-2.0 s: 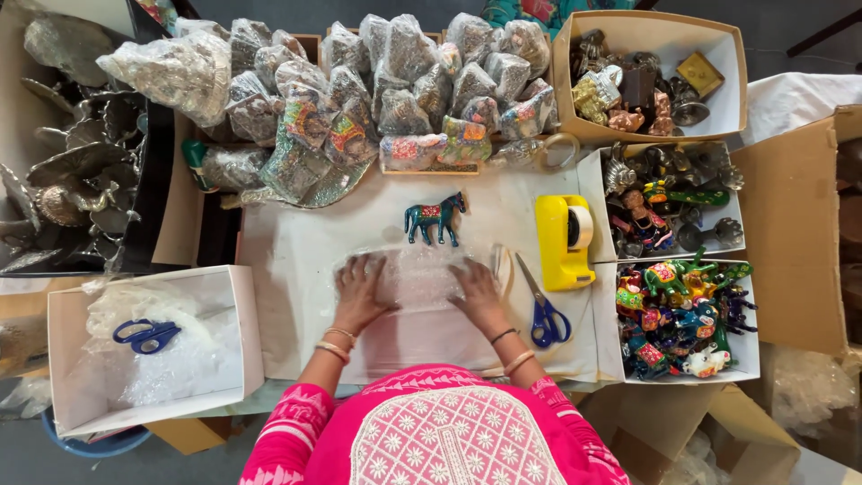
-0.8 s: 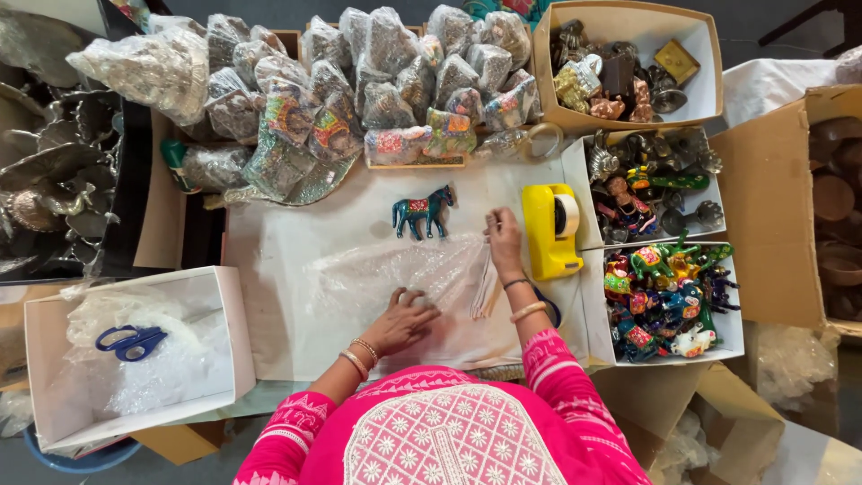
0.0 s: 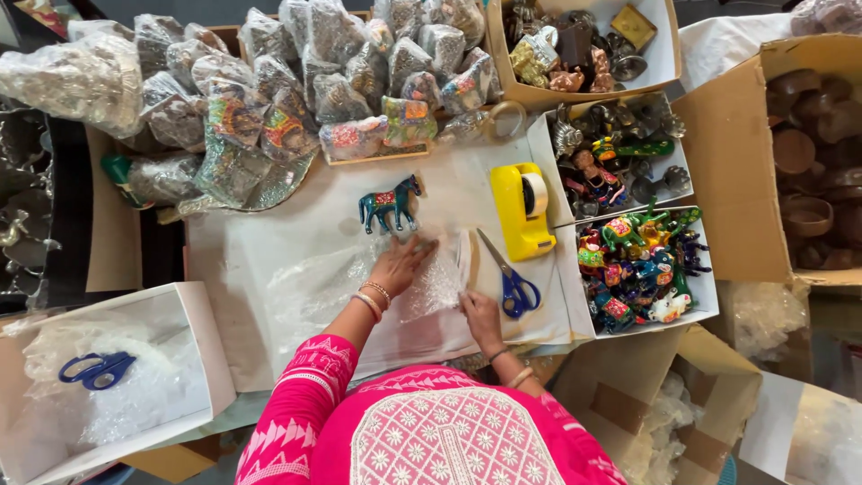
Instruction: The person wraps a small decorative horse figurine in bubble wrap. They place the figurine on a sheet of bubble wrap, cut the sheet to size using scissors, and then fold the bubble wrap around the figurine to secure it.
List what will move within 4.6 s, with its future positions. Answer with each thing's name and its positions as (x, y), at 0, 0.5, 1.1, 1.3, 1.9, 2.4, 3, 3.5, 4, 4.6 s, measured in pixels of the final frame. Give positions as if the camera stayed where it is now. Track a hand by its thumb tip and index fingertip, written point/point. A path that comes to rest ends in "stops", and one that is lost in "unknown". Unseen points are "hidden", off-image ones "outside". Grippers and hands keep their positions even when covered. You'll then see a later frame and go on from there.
clear bubble wrap sheet: (377, 283) (376, 283) (374, 294) (368, 296) (344, 282) (329, 289) (366, 284) (371, 276) (373, 272) (384, 282)
left hand: (414, 262)/(436, 240) (412, 301)/(431, 282) (310, 317)/(279, 302) (298, 306)/(281, 303) (282, 316)/(280, 325) (279, 318)/(260, 305) (332, 279)/(315, 250) (360, 234)/(357, 231) (335, 222)/(333, 215) (360, 277)/(340, 243)
right hand: (461, 293)/(463, 309) (438, 291)/(440, 283) (336, 287)/(329, 256) (298, 276)/(298, 269) (284, 223)/(291, 222) (335, 239)/(340, 234) (410, 253)/(412, 232) (384, 283)/(390, 240) (393, 280)/(395, 237) (418, 253)/(419, 224)

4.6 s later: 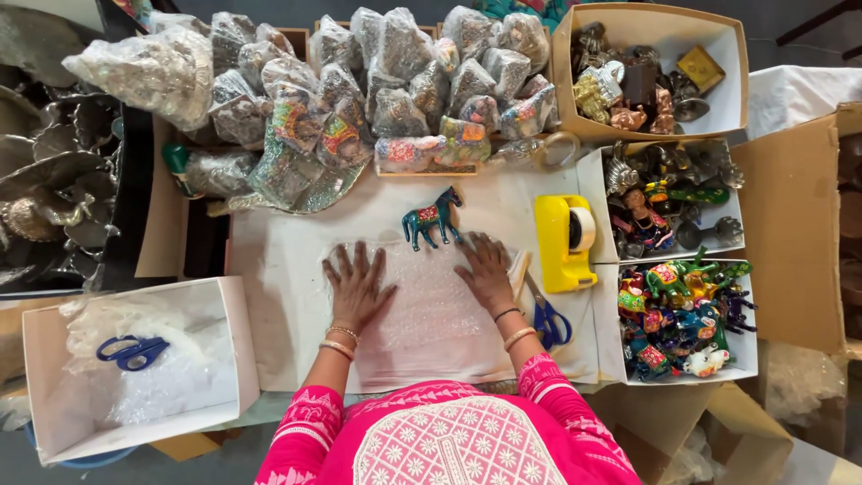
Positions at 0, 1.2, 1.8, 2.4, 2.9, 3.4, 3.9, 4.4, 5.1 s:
teal painted horse figurine: (431, 218) (431, 212) (417, 205) (390, 254) stops
clear bubble wrap sheet: (420, 294) (421, 280) (419, 284) (423, 250) stops
blue-handled scissors: (544, 310) (541, 303) (556, 313) (556, 313) (546, 307) (545, 336) (476, 366) (467, 350) (467, 339)
left hand: (396, 285)/(379, 248) (428, 239)/(418, 204) (410, 223)/(407, 196) (374, 263)/(383, 239) (432, 316)/(444, 299) (435, 299)/(444, 265) (441, 298)/(462, 241) stops
right hand: (456, 268)/(461, 239) (541, 331)/(547, 311) (450, 267)/(462, 229) (490, 262)/(502, 237) (541, 334)/(550, 314) (543, 359)/(552, 336) (474, 384)/(484, 361) (463, 363)/(465, 369) (463, 353)/(466, 362)

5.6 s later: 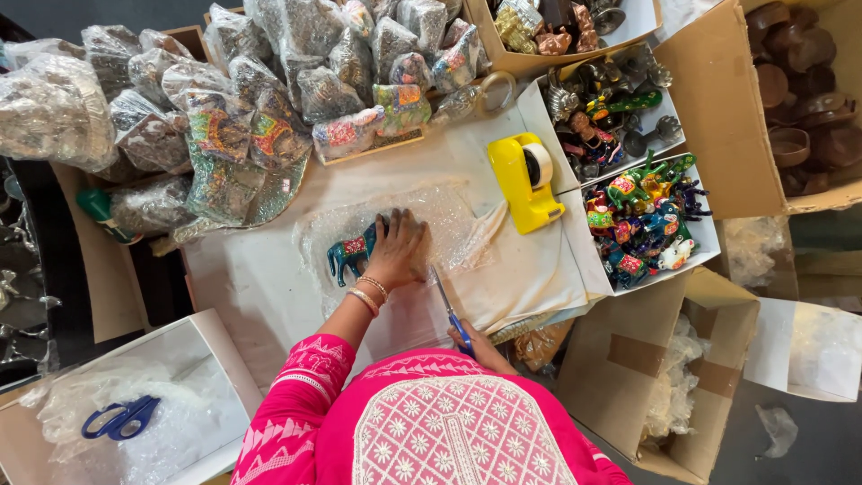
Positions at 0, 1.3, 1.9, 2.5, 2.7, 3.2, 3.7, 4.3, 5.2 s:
blue-handled scissors: (453, 314) (447, 300) (442, 287) (438, 271) (437, 267) (437, 254) (432, 242) stops
right hand: (450, 329)/(452, 337) (442, 312)/(447, 318) (437, 297)/(446, 307) (433, 282)/(438, 290) (431, 276)/(439, 284) (430, 262)/(441, 271) (424, 248)/(437, 257) (423, 243)/(432, 245) (424, 244)/(435, 254)

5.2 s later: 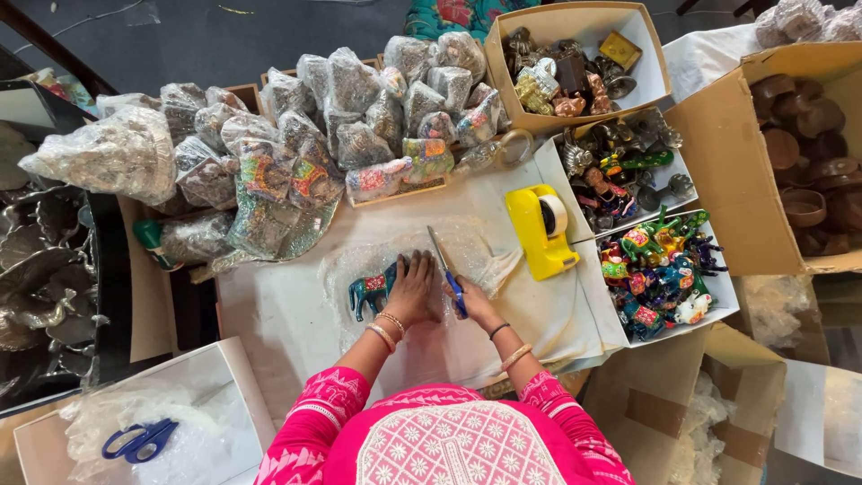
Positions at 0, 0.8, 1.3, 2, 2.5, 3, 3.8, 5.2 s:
clear bubble wrap sheet: (388, 282) (388, 282) (364, 298) (360, 306) (365, 306) (356, 306) (349, 309) (341, 311)
blue-handled scissors: (450, 276) (505, 260) (497, 270) (497, 270) (497, 270) (492, 270) (348, 370) (326, 344)
bubble wrap offcut: (482, 263) (524, 237) (520, 253) stops
left hand: (436, 322)/(430, 257) (441, 312)/(435, 263) (327, 279)/(313, 264) (314, 296)/(306, 290) (301, 305)/(296, 300) (303, 303)/(301, 300) (306, 308)/(294, 301) (306, 313)/(295, 306)
right hand: (441, 283)/(452, 293) (501, 273)/(522, 258) (447, 296)/(451, 276) (390, 312)/(383, 271) (409, 300)/(411, 265) (487, 290)/(505, 268) (357, 374)/(355, 384) (331, 344)/(331, 359)

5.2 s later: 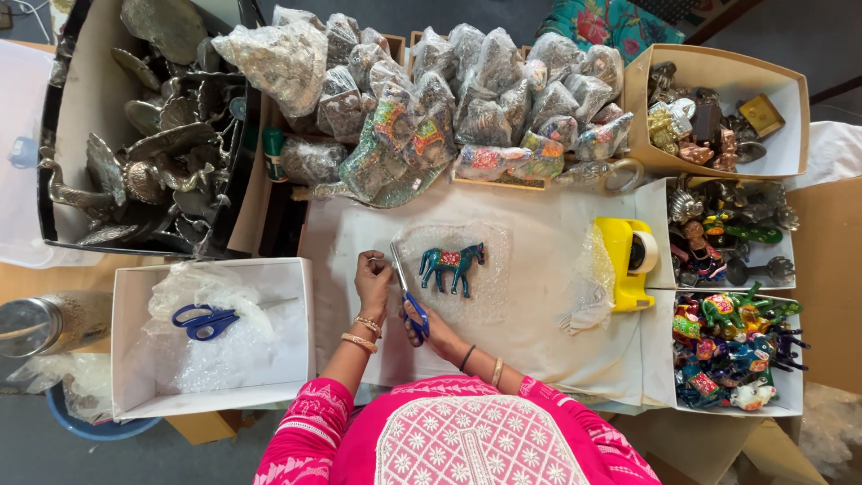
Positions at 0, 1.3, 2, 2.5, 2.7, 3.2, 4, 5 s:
blue-handled scissors: (408, 299) (410, 301) (407, 290) (407, 286) (407, 287) (408, 288) (407, 289) (408, 278)
left hand: (389, 265)/(382, 255) (388, 265)/(382, 254) (387, 265)/(381, 254) (387, 266)/(380, 255) (375, 258)/(379, 253) (387, 241)/(384, 242) stops
right hand: (408, 301)/(401, 315) (416, 301)/(402, 321) (413, 289)/(399, 306) (409, 285)/(401, 301) (410, 286)/(397, 304) (410, 289)/(398, 307) (407, 293)/(399, 308) (406, 278)/(400, 295)

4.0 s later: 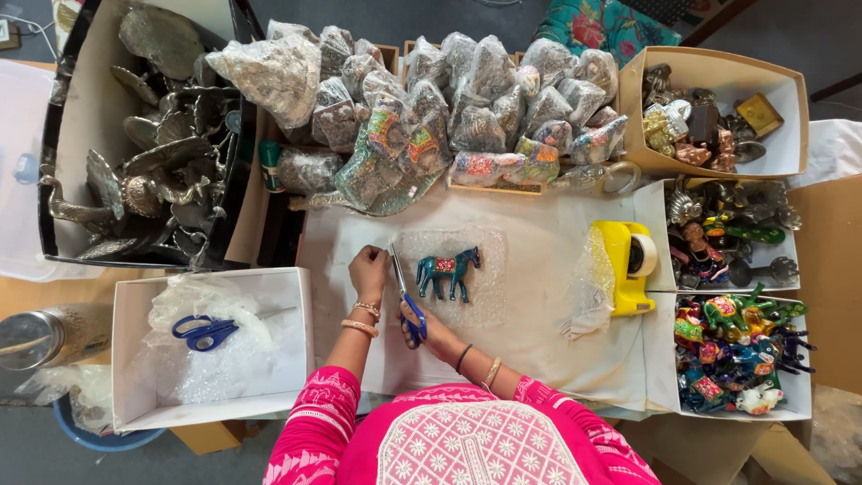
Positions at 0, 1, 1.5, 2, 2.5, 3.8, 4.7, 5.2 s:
blue-handled scissors: (405, 298) (405, 287) (507, 295) (566, 292) (572, 297) (597, 290) (592, 310) (592, 310)
left hand: (383, 251)/(381, 253) (381, 254)/(379, 258) (343, 267)/(346, 257) (337, 269)/(339, 258) (394, 277)/(395, 250) (447, 295)/(454, 261) (398, 278)/(387, 259) (413, 235)/(406, 234)
right hand: (406, 302)/(399, 317) (404, 287)/(400, 304) (504, 296)/(498, 296) (555, 313)/(575, 297) (572, 298)/(590, 284) (588, 306)/(601, 285) (474, 283)/(480, 261) (418, 327)/(409, 324)

